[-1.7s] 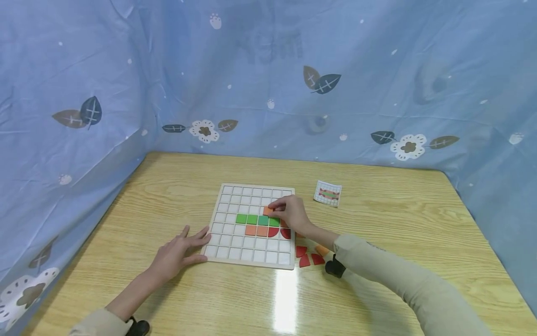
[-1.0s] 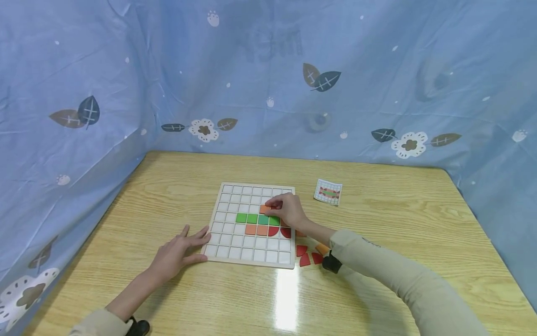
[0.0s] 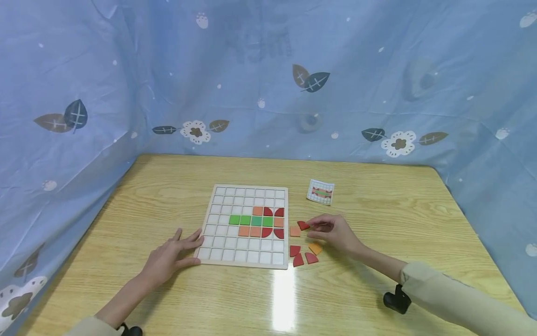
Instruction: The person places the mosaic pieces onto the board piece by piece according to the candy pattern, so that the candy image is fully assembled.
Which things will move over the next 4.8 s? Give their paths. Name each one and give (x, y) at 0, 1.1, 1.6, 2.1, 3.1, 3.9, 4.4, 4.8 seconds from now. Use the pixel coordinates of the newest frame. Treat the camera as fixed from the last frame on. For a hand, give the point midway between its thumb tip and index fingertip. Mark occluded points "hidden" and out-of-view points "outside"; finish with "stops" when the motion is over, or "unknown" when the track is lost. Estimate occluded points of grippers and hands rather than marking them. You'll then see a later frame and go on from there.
salmon-orange square tile: (294, 231) (293, 225) (273, 216) (255, 211) (247, 210) stops
right hand: (308, 232) (296, 227) (277, 219) (256, 213) (248, 212) (269, 207) (311, 242) (318, 250)

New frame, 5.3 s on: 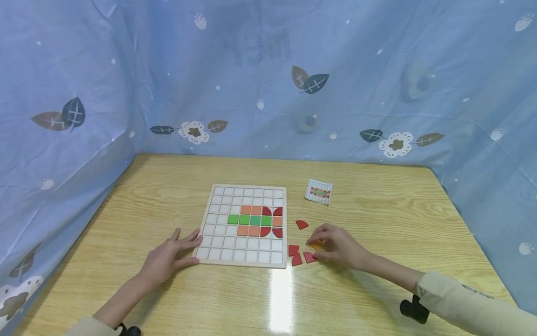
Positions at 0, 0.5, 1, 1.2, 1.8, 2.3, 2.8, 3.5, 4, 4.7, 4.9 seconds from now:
red quarter-circle tile: (310, 258) (309, 256) (297, 238) (286, 230) (263, 210) (239, 207) (234, 208) stops
right hand: (312, 252) (307, 259) (293, 240) (283, 232) (261, 212) (239, 209) (234, 209) (233, 211) (267, 216) (293, 251) (294, 250)

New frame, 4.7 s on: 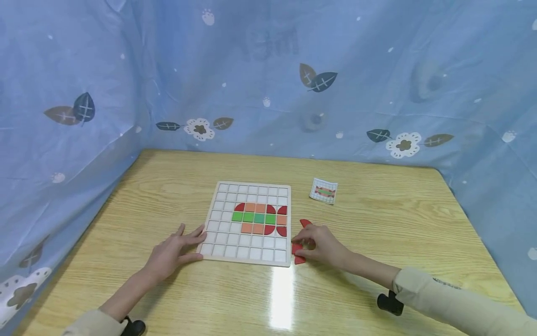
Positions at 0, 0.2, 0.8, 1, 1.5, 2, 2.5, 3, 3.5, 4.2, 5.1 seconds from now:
red quarter-circle tile: (297, 248) (299, 250) (298, 250) (299, 250) (302, 246) (258, 226) (237, 225) stops
right hand: (297, 250) (298, 249) (298, 256) (300, 255) (300, 250) (255, 232) (234, 229) (233, 229) (233, 230) (298, 231) (313, 240)

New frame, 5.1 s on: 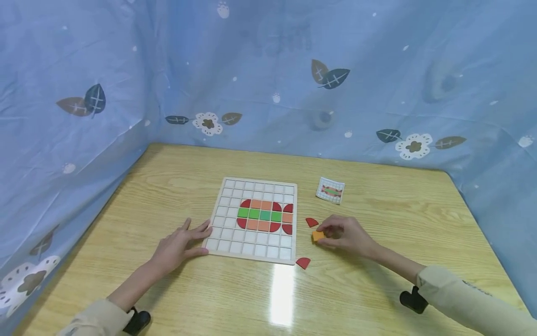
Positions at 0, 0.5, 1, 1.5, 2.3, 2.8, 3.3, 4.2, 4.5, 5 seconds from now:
yellow-orange square tile: (318, 237) (279, 220) (246, 210) (238, 212) (232, 211) stops
red quarter-circle tile: (311, 222) (311, 222) (311, 222) (311, 222) (311, 222) (311, 222) (313, 221) (294, 203) (263, 194) (237, 201)
right hand: (319, 239) (280, 223) (246, 213) (235, 213) (230, 213) (260, 222) (309, 227) (294, 206) (261, 197) (235, 203)

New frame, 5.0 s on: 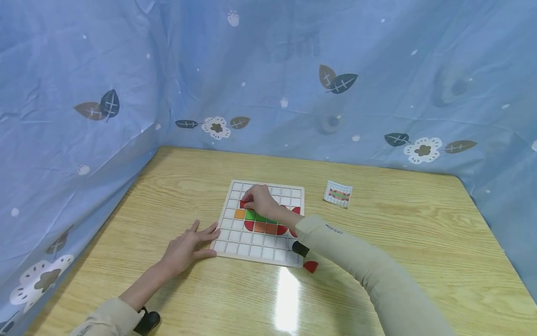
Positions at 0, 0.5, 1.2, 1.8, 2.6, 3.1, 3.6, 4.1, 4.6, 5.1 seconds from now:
red quarter-circle tile: (310, 267) (310, 267) (310, 267) (310, 267) (311, 270) (317, 259) (320, 255) (319, 253) (282, 232) (242, 224)
right hand: (242, 205) (241, 206) (241, 206) (264, 200) (312, 274) (315, 265) (318, 258) (321, 256) (284, 239) (243, 229)

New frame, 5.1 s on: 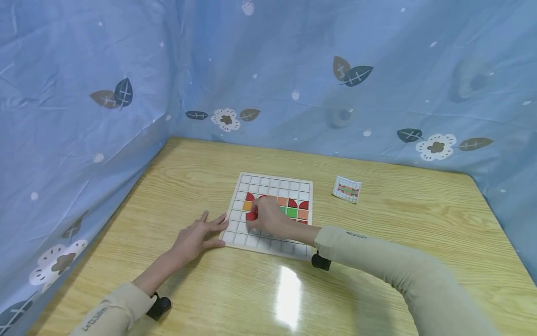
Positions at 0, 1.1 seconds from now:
right hand: (252, 222) (239, 218)

